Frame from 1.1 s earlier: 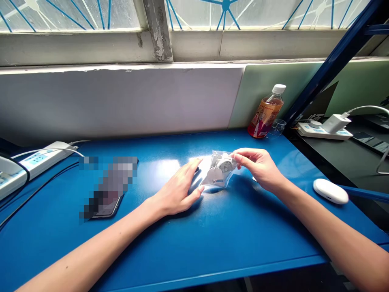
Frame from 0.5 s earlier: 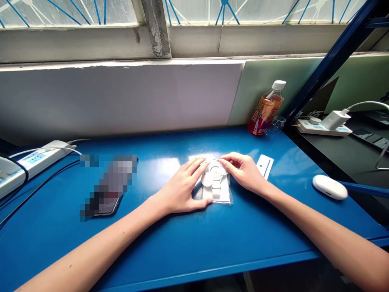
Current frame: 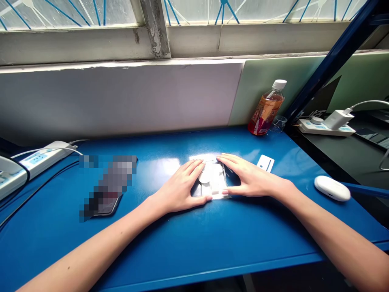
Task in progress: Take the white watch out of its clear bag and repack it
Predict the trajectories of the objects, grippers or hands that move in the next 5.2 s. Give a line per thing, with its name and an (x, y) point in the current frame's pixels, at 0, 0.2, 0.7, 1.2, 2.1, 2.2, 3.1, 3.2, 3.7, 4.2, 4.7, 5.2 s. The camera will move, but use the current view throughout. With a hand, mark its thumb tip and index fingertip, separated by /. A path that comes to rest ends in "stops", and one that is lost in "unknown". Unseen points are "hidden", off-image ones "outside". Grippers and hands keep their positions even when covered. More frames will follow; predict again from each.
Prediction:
clear plastic bag with white watch: (213, 178) (213, 178) (213, 177) (213, 176) (213, 175) (213, 175) (210, 169) (210, 169) (210, 171) (212, 172) stops
left hand: (209, 199)/(207, 164) (210, 199)/(206, 164) (210, 198)/(206, 163) (209, 196)/(205, 164) (207, 195)/(206, 162) (207, 192)/(205, 160) (202, 179)/(201, 162) (204, 182)/(201, 162) (199, 177)/(206, 170) (200, 181)/(205, 160) (208, 191)/(206, 167) (207, 187)/(210, 167)
right hand: (223, 193)/(216, 159) (225, 198)/(216, 159) (225, 194)/(217, 159) (224, 192)/(218, 157) (224, 192)/(216, 158) (223, 190)/(215, 159) (223, 185)/(217, 158) (224, 184)/(217, 160) (223, 183)/(213, 173) (225, 169)/(216, 159) (222, 180)/(212, 168) (223, 178)/(212, 166)

